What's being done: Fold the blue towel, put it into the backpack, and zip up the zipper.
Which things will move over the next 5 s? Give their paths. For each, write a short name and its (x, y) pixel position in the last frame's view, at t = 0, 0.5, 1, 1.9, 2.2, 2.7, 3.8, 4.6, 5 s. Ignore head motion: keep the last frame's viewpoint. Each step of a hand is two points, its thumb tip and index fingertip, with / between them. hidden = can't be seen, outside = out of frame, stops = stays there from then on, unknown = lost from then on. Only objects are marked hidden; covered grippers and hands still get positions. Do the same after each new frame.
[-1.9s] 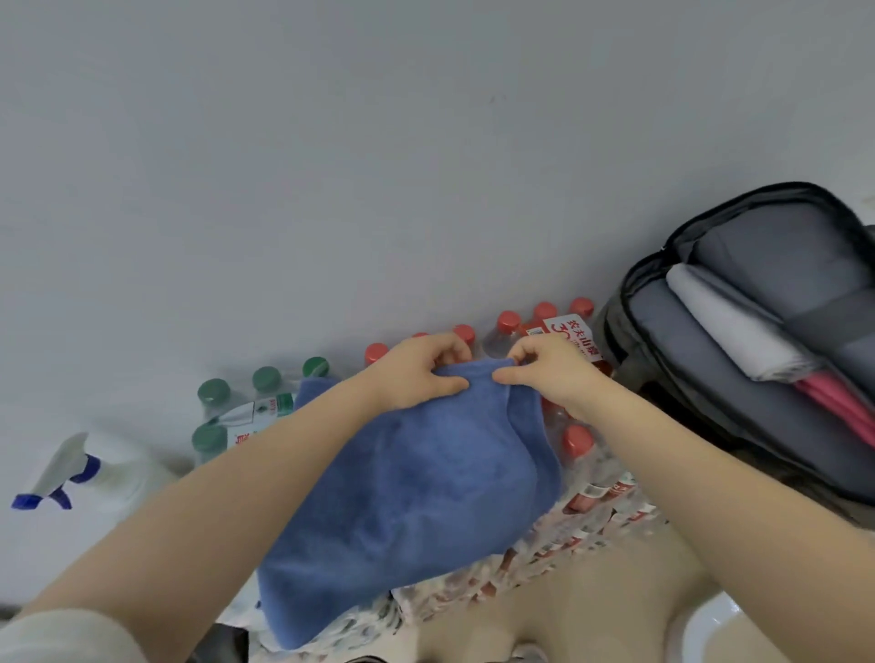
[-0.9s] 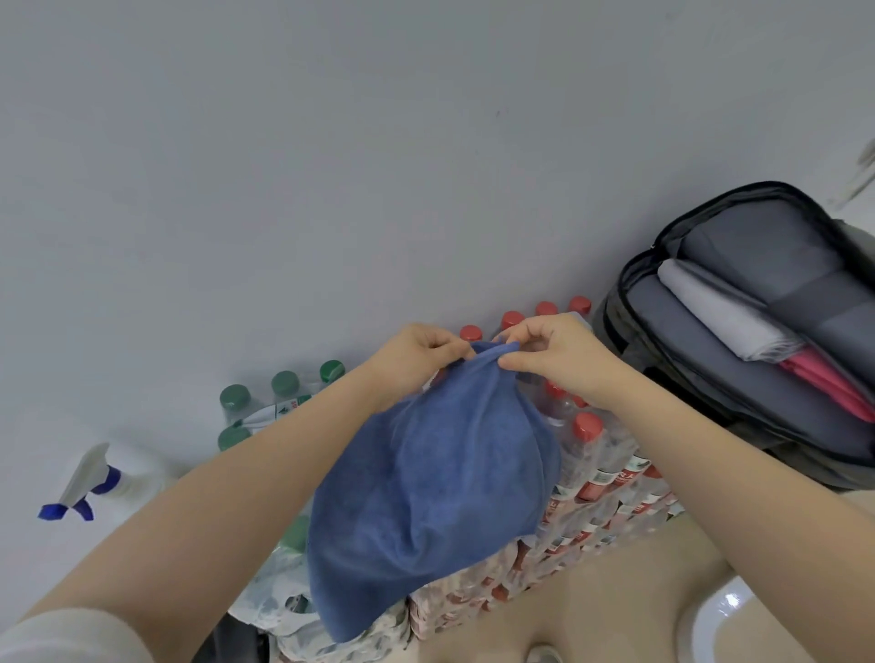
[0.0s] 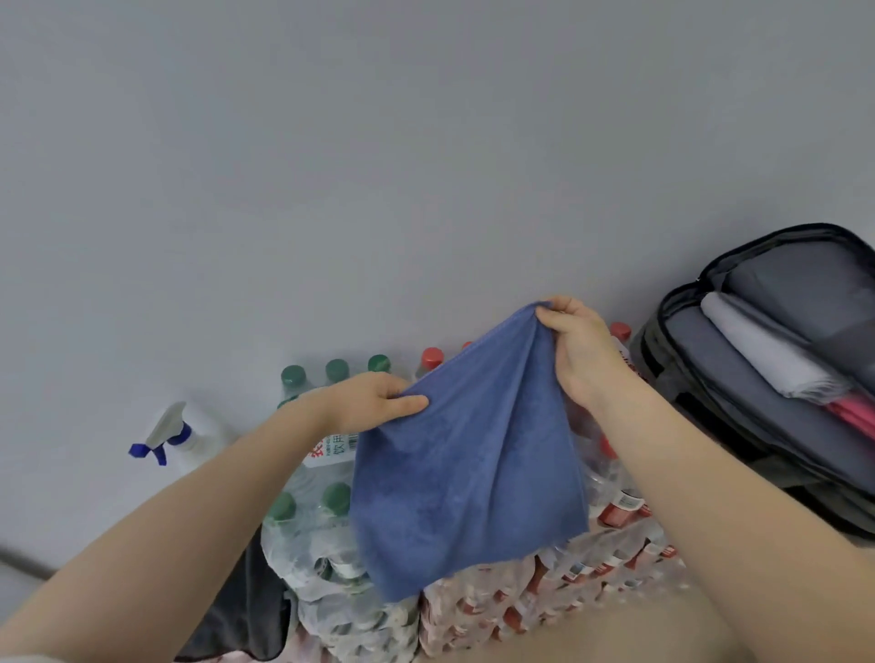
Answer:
blue towel: (476, 458) (513, 499) (503, 598) (439, 445) (427, 452) (434, 448) (442, 472) (447, 480) (459, 510)
left hand: (430, 401)/(418, 425) (350, 498)/(340, 505) (299, 523)/(285, 491) (317, 362)/(315, 349) (398, 407)/(380, 361) (382, 444)/(350, 387) (347, 589)/(345, 607) (325, 625)/(335, 618) outside/(310, 603)
right hand: (529, 312)/(539, 307) (626, 369)/(640, 365) (644, 432)/(655, 430) (500, 333)/(503, 322) (411, 397)/(409, 359) (496, 407)/(508, 365) (567, 520)/(571, 541) (567, 524)/(560, 517) (625, 560)/(613, 552)

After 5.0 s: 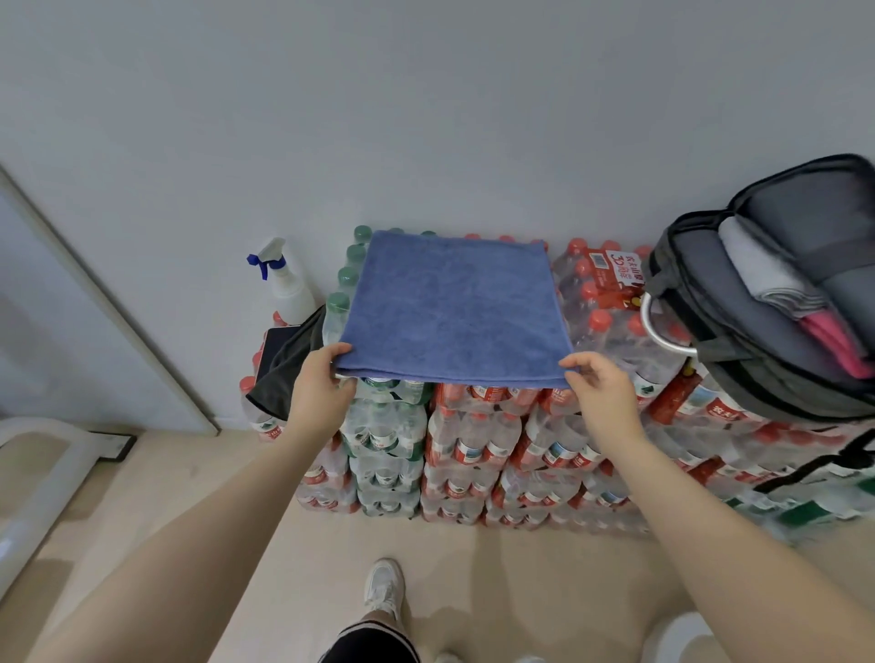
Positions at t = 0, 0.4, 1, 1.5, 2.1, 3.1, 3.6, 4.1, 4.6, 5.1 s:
blue towel: (457, 308) (457, 305) (454, 266) (457, 277) (455, 272) (487, 263) (460, 274) (458, 268) (498, 259) (511, 264)
left hand: (349, 377)/(349, 346) (348, 347)/(356, 344) (363, 217)/(360, 217) (377, 226)/(379, 225) (429, 263)/(423, 233) (536, 291)/(529, 243) (439, 250)/(433, 233) (439, 245)/(418, 222) (507, 206)/(485, 200) (517, 269)/(519, 234)
right hand: (568, 371)/(559, 359) (559, 356)/(563, 330) (540, 251)/(541, 241) (533, 250)/(534, 251) (481, 261)/(493, 237) (552, 236)/(557, 222) (478, 250)/(487, 252) (479, 243)/(487, 233) (515, 224)/(502, 221) (522, 261)/(536, 238)

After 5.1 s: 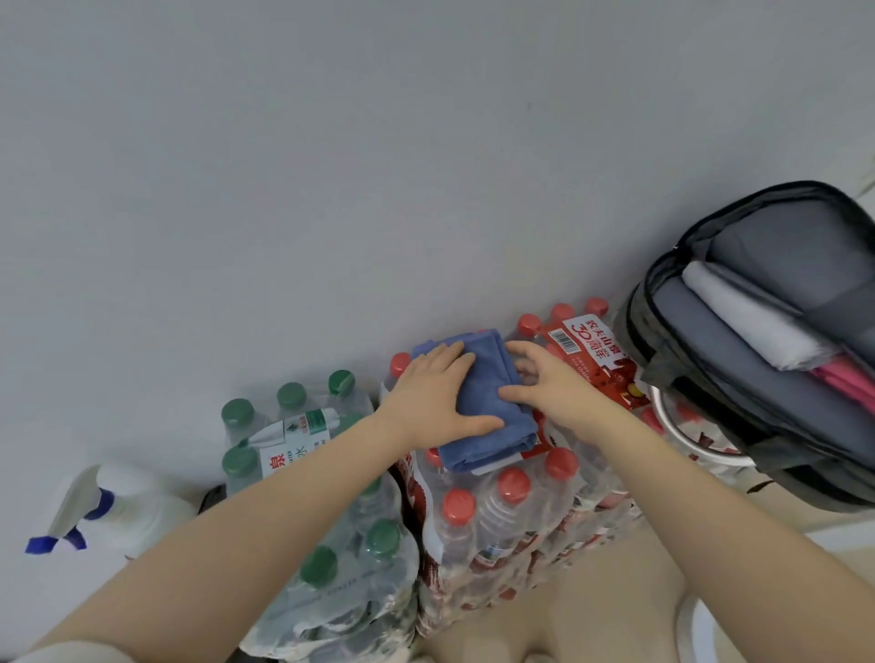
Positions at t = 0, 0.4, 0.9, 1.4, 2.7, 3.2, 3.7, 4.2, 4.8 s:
blue towel: (481, 399) (465, 394) (473, 402) (481, 399) (535, 356) (769, 363) (854, 368) (861, 375) (844, 374)
gray backpack: (763, 335) (763, 335) (763, 335) (763, 335) (763, 335) (763, 335) outside outside outside
left hand: (501, 418)/(472, 350) (496, 410)/(435, 336) (481, 424)/(441, 330) (490, 418)/(460, 323) (529, 376)/(542, 320) (777, 344)/(744, 247) outside/(814, 275) outside/(832, 332) outside/(823, 321)
right hand: (495, 393)/(495, 347) (466, 410)/(463, 362) (459, 341)/(455, 347) (465, 350)/(465, 358) (564, 307)/(542, 323) (776, 307)/(790, 286) (873, 373)/(873, 324) outside outside

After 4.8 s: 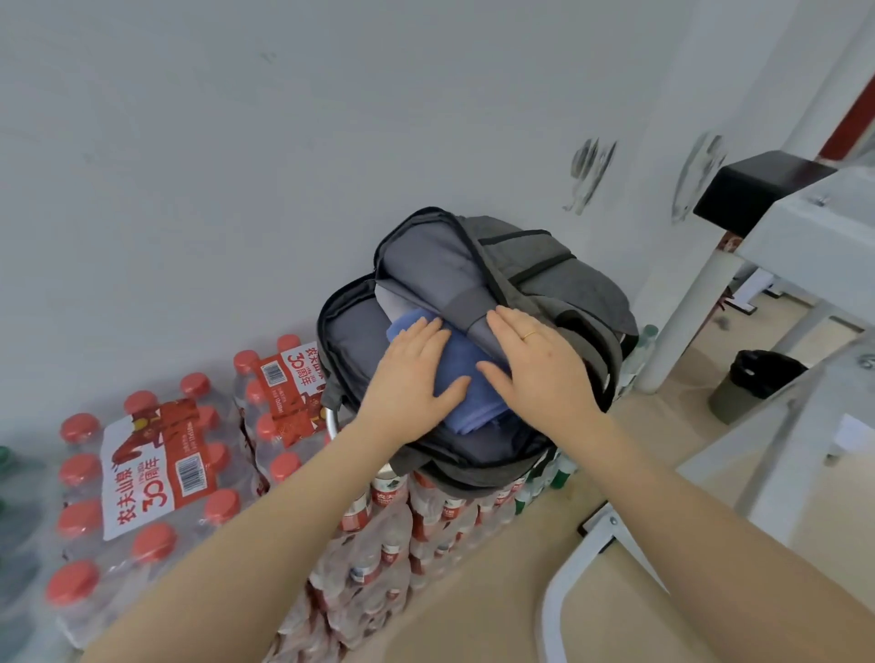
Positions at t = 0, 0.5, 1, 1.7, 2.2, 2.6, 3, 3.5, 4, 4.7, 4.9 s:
gray backpack: (479, 342) (476, 341) (449, 331) (452, 338) (450, 339) (426, 343) (433, 340) (379, 338) (366, 341) (430, 367) (423, 362)
left hand: (472, 372)/(449, 326) (490, 406)/(486, 316) (394, 403)/(455, 337) (463, 526)/(501, 489) (431, 498)/(492, 483) (523, 381)/(523, 363) (445, 443)/(476, 392) (352, 385)/(380, 361) (345, 413)/(332, 373) (409, 419)/(391, 437) (389, 423)/(381, 439)
right hand: (483, 368)/(497, 328) (537, 314)/(547, 292) (413, 428)/(408, 349) (564, 459)/(566, 419) (550, 469)/(552, 470) (513, 508)/(526, 517) (531, 460)/(533, 478) (405, 538)/(397, 506) (361, 454)/(371, 458) (311, 363)/(323, 353) (289, 329)/(305, 322)

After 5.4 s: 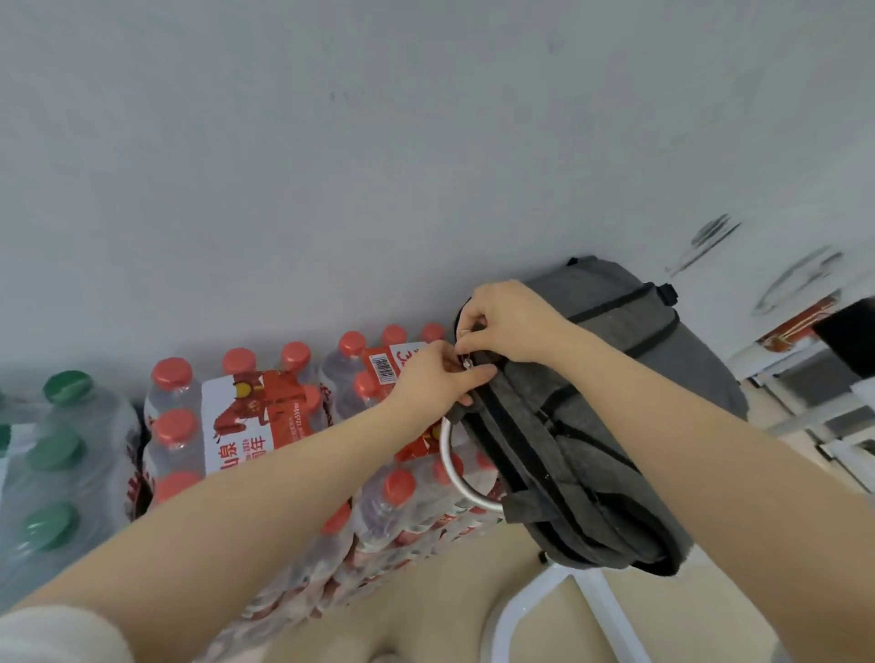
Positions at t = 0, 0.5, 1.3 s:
left hand: (497, 366)/(470, 365) (471, 376)/(457, 376) (459, 307)/(445, 310)
right hand: (449, 342)/(459, 344) (508, 275)/(521, 276) (518, 291)/(520, 281)

